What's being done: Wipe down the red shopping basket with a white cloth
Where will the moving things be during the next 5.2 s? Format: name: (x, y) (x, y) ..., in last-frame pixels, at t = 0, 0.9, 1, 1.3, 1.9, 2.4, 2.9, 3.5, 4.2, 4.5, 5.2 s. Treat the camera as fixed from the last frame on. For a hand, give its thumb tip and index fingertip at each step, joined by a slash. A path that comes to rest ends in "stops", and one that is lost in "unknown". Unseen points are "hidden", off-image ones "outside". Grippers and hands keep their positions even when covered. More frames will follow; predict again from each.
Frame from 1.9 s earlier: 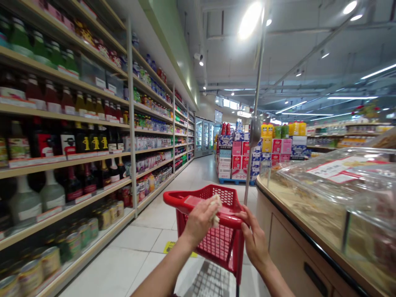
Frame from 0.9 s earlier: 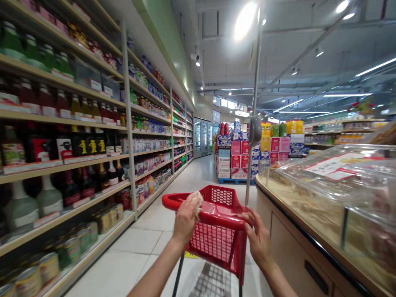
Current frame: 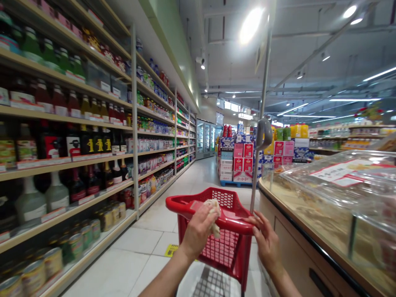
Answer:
small red shopping cart: (215, 232) (214, 233) (215, 232) (214, 232) (217, 231) (215, 228) (218, 229) (227, 230) (214, 228) (212, 226) (213, 233)
white cloth: (213, 213) (227, 217) (208, 206) (234, 219) (212, 203) (206, 201) (227, 214) (217, 205) (225, 223) (254, 224) (215, 216)
left hand: (204, 219)/(211, 210) (217, 220)/(225, 212) (207, 211)/(215, 203) (226, 222)/(233, 214) (214, 211)/(220, 203) (201, 208)/(209, 199) (219, 217)/(226, 209) (212, 216)/(219, 205) (217, 228)/(224, 216) (240, 236)/(248, 224) (209, 218)/(216, 204)
right hand: (254, 227)/(254, 213) (254, 225)/(253, 210) (253, 225)/(253, 210) (253, 226)/(251, 211) (252, 228)/(249, 212) (241, 231)/(238, 218) (248, 212)/(245, 212) (248, 213)/(244, 208) (251, 217)/(245, 219) (259, 221)/(251, 216) (268, 217)/(263, 212)

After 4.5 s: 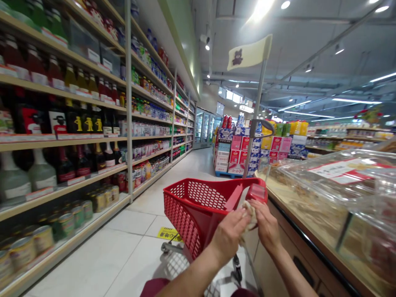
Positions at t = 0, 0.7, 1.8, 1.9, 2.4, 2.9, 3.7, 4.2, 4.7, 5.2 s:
white cloth: (249, 216) (210, 206) (220, 212) (229, 210) (240, 205) (250, 230) (248, 251) (241, 209) (249, 208) (232, 229)
left hand: (233, 227)/(243, 216) (203, 208)/(211, 195) (211, 222)/(214, 218) (210, 225)/(213, 217) (211, 231)/(216, 216) (210, 232)/(216, 215) (210, 231)/(216, 214) (208, 233)/(216, 214) (202, 233)/(205, 214) (188, 238)/(194, 219)
right hand: (255, 213)/(246, 208) (264, 211)/(259, 204) (228, 216)/(223, 212) (237, 213)/(233, 212) (247, 213)/(241, 209) (261, 238)/(255, 225) (258, 249)/(249, 243) (257, 218)/(248, 209) (254, 217)/(244, 207) (240, 243)/(234, 230)

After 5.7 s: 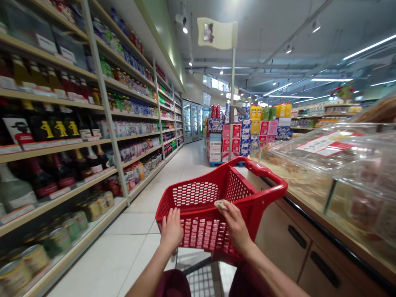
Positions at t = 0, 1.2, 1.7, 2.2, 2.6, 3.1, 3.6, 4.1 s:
white cloth: (220, 205) (192, 225) (203, 215) (219, 230) (229, 229) (244, 215) (236, 194) (239, 197)
left hand: (178, 228)/(181, 210) (165, 234)/(173, 216) (179, 234)/(189, 214) (185, 234)/(195, 215) (193, 231)/(203, 212) (199, 231)/(209, 210) stops
right hand: (228, 226)/(220, 215) (195, 239)/(189, 231) (206, 235)/(199, 226) (218, 237)/(211, 228) (235, 233)/(227, 223) (252, 228)/(244, 217) (244, 210)/(235, 199) (249, 204)/(239, 196)

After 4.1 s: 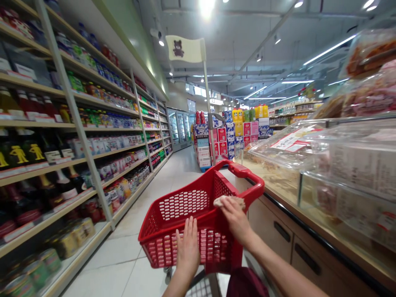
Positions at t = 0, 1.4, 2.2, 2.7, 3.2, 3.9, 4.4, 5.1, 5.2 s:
white cloth: (222, 202) (217, 209) (240, 211) (218, 227) (203, 235) (182, 247) (159, 244) (177, 219) (204, 211)
left hand: (187, 245)/(195, 220) (187, 247)/(196, 221) (187, 247)/(196, 221) (186, 247)/(196, 221) (177, 251)/(184, 225) (158, 260)/(166, 233) (137, 263)/(146, 237) (147, 261)/(157, 234) (150, 258)/(158, 233)
right hand: (231, 208)/(221, 202) (230, 212)/(221, 203) (244, 221)/(239, 212) (225, 231)/(216, 222) unknown

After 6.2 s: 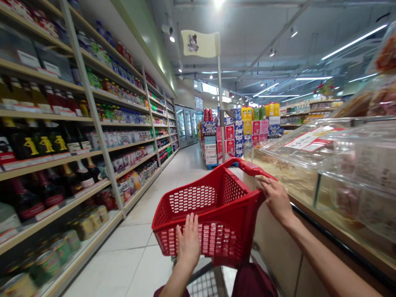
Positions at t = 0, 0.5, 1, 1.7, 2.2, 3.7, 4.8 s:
small red shopping cart: (207, 214) (206, 212) (205, 213) (204, 213) (206, 215) (205, 197) (209, 192)
white cloth: (261, 185) (254, 183) (249, 184) (220, 200) (226, 197) (205, 196) (214, 213)
left hand: (186, 239)/(196, 216) (190, 241)/(196, 216) (197, 242)/(200, 216) (195, 242)/(200, 216) (196, 243)/(200, 216) (189, 229)/(190, 209) (190, 230)/(195, 212)
right hand: (258, 191)/(250, 184) (256, 197)/(246, 186) (255, 194)/(251, 183) (231, 205)/(222, 199) (240, 204)/(229, 197) (212, 199)/(206, 193) (223, 221)/(214, 210)

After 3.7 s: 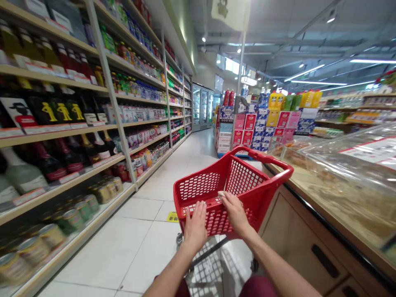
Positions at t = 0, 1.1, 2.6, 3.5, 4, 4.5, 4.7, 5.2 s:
small red shopping cart: (221, 196) (225, 189) (219, 183) stops
white cloth: (222, 196) (230, 217) (227, 208) (228, 203) (246, 200) (226, 215) (221, 230) (233, 213)
left hand: (199, 227)/(203, 205) (201, 228)/(207, 209) (206, 230)/(213, 211) (211, 228)/(215, 211) (216, 233)/(221, 214) (208, 232)/(213, 212) stops
right hand: (229, 201)/(223, 192) (240, 229)/(230, 214) (236, 222)/(229, 209) (234, 216)/(228, 204) (244, 212)/(238, 201) (231, 234)/(226, 222) (228, 240)/(221, 228) (238, 235)/(233, 222)

